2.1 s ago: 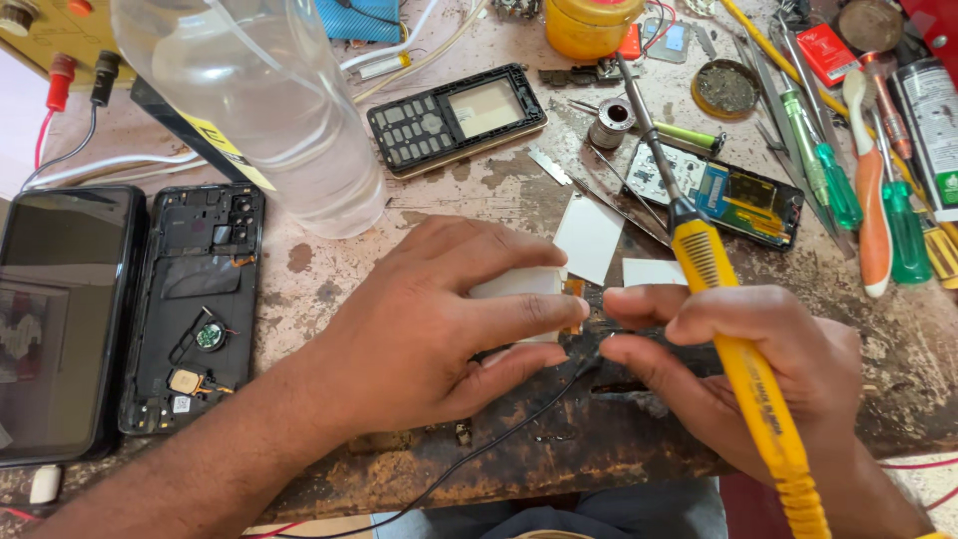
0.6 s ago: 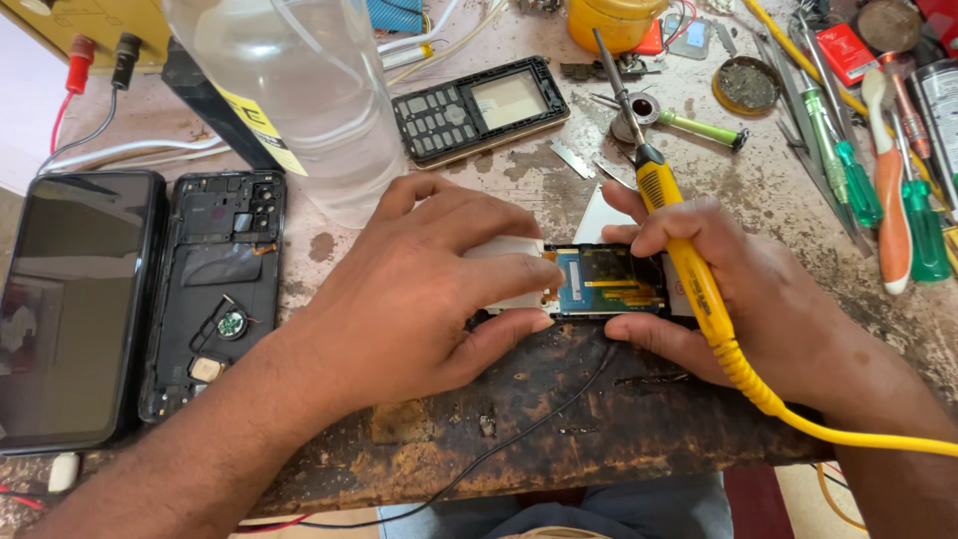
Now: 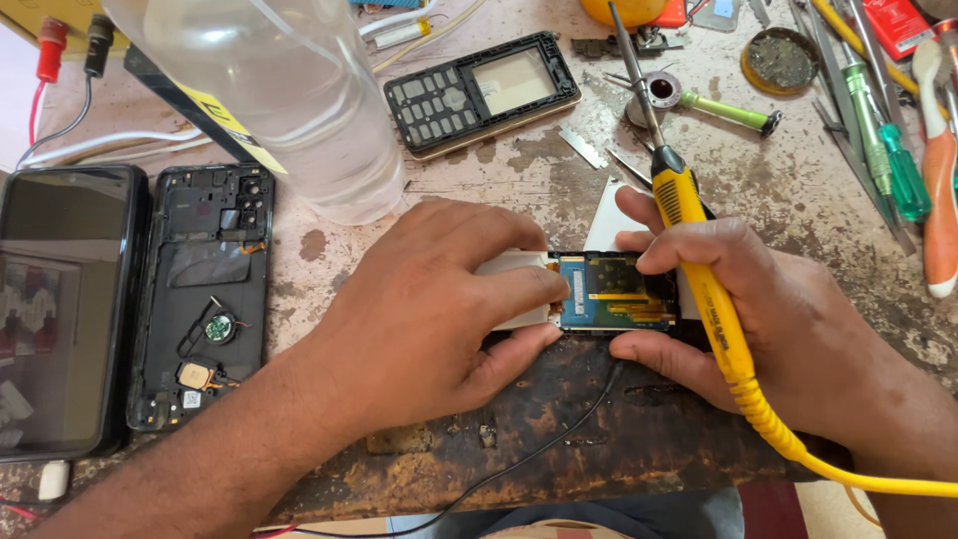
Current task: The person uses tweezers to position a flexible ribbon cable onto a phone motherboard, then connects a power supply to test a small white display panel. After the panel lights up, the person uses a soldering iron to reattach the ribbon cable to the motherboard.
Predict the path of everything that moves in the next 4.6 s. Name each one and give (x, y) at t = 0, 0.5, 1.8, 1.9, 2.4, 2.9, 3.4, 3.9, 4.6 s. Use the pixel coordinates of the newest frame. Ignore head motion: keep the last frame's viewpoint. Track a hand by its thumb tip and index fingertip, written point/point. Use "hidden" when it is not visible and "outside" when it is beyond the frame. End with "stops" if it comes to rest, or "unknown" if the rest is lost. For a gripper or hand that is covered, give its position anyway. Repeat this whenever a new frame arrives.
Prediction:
yellow soldering iron: (681, 207) (700, 201) (779, 210) (788, 219) (893, 220) outside outside outside (956, 218)
right hand: (630, 352)/(664, 259) (634, 347)/(683, 256) (699, 298)/(750, 250) (709, 300)/(765, 253) (876, 298)/(881, 249) outside outside outside (941, 171)/(920, 187)

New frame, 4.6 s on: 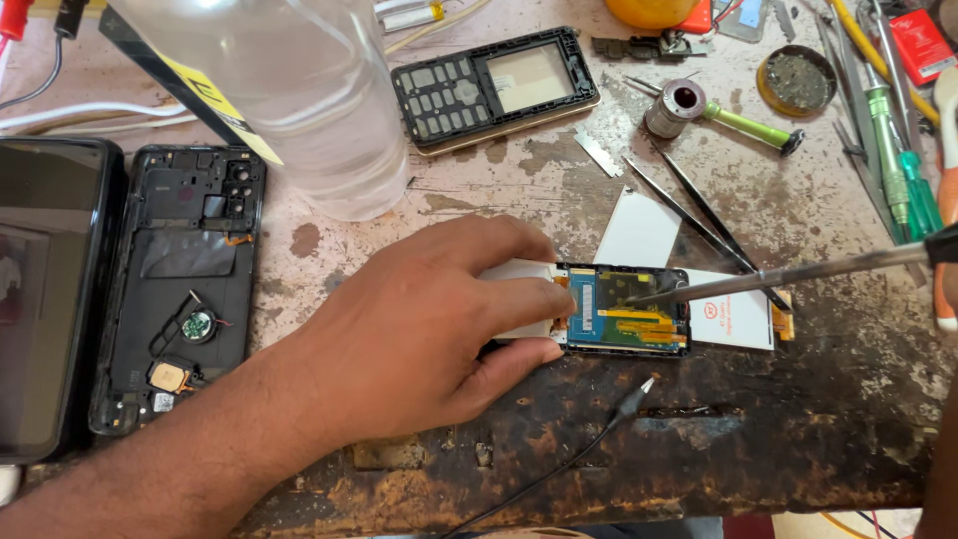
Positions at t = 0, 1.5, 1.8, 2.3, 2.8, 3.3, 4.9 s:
yellow soldering iron: (946, 246) (923, 242) (924, 243) (922, 246) (916, 249) (919, 244) hidden
right hand: (936, 199)/(914, 212) (918, 218)/(904, 222) (919, 226)/(903, 231) stops

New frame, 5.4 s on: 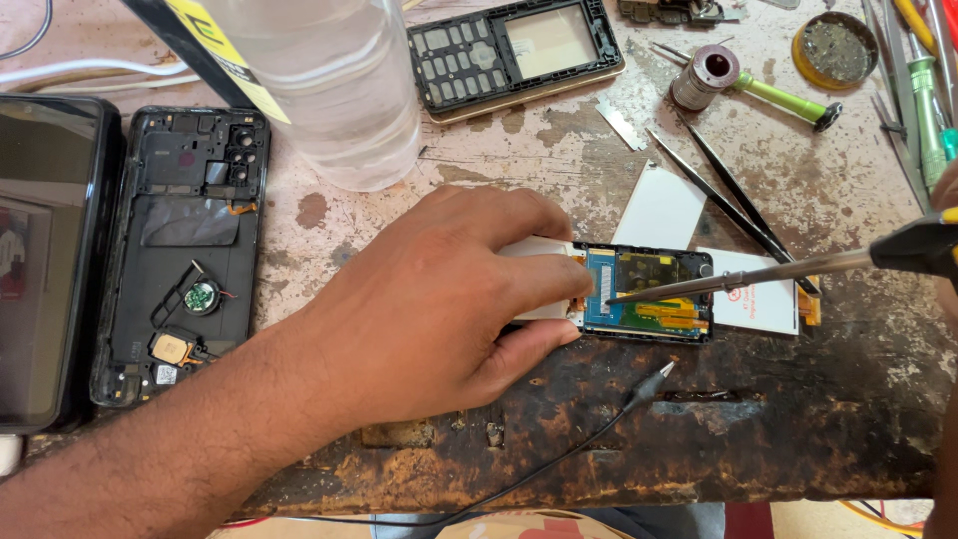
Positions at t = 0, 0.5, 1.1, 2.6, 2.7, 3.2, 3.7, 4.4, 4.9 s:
yellow soldering iron: hidden (939, 237) (902, 222) (896, 175) (893, 176) (891, 170) (884, 168) (874, 170) (898, 168)
phone motherboard in black frame: (617, 289) (615, 290) (608, 285) (594, 257) (592, 253) (595, 252) (598, 253) (598, 254) (601, 262)
white display panel with ribbon cable: (536, 277) (536, 278) (527, 270) (520, 245) (519, 242) (520, 240) (520, 244) (523, 244) (525, 251)
left hand: (563, 341)/(579, 294) (563, 341)/(578, 294) (554, 331)/(571, 288) (546, 299)/(558, 257) (547, 299)/(556, 256) (545, 295)/(558, 253) (549, 298)/(562, 255) (553, 297)/(559, 257) (550, 301)/(573, 266)

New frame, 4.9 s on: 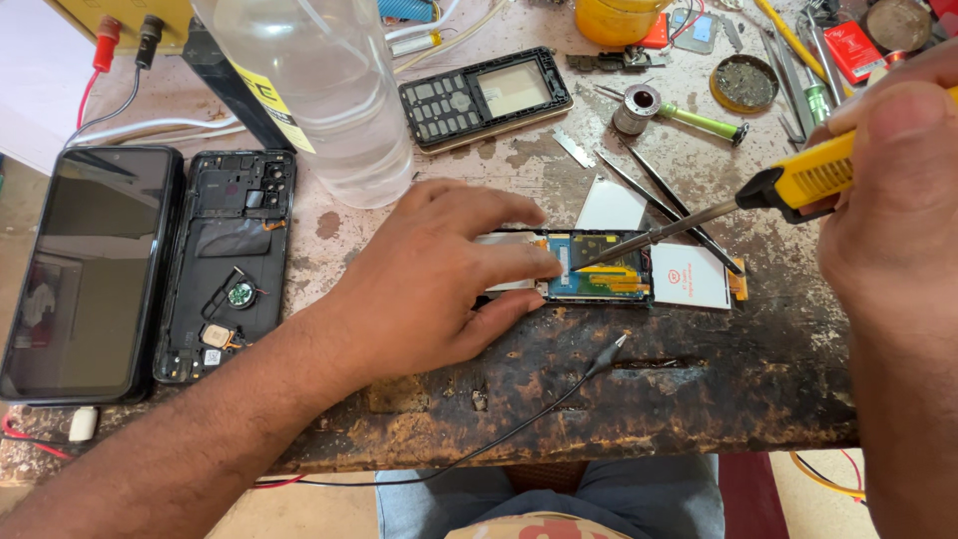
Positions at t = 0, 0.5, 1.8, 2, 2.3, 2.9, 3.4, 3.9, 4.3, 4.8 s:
yellow soldering iron: (816, 174) (809, 181) (797, 182) (796, 181) (794, 184) (796, 177) (811, 175) (913, 123) outside outside
phone motherboard in black frame: (573, 266) (573, 268) (573, 268) (573, 268) (572, 268) (575, 268) (575, 269) (574, 268) (562, 270) (544, 271)
white display panel with ribbon cable: (507, 260) (506, 263) (507, 262) (507, 263) (507, 263) (509, 264) (509, 263) (508, 264) (502, 271) (480, 266)
right hand: (905, 151)/(857, 154) (892, 149)/(850, 160) (872, 154)/(842, 149) (871, 150)/(843, 149) (867, 161)/(841, 151) (873, 144)/(841, 143) (870, 152)/(835, 145) (937, 92)/(883, 97) outside outside

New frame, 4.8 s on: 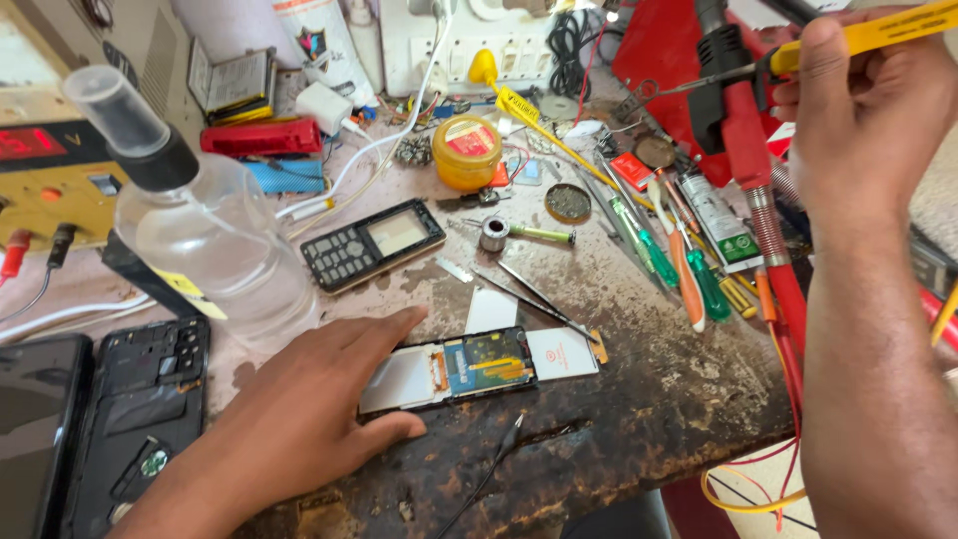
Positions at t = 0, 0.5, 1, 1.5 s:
yellow soldering iron: (796, 55) (698, 69) hidden hidden
white display panel with ribbon cable: (400, 379) (404, 377) (407, 372) (417, 367)
left hand: (418, 427)/(416, 302) (387, 431)/(398, 303) (388, 416)/(405, 300) (413, 405)/(424, 294)
right hand: (821, 37)/(816, 59) (683, 68)/(706, 54) (576, 279)/(568, 234) (523, 378)/(509, 309)

